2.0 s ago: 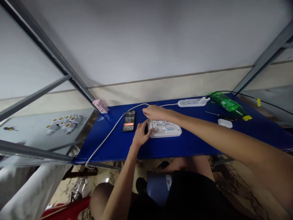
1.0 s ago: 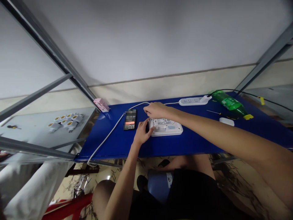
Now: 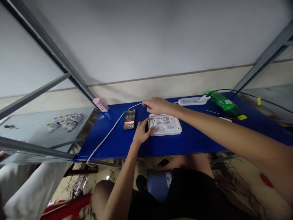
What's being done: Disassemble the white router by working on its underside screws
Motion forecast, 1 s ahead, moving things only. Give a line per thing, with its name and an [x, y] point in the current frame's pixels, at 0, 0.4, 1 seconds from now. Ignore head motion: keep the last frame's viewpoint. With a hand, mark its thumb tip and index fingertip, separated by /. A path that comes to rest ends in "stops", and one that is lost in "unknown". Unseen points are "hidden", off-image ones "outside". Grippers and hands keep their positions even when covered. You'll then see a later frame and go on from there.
left hand: [153, 127]/[150, 118] [148, 122]/[149, 123] [149, 123]/[148, 126]

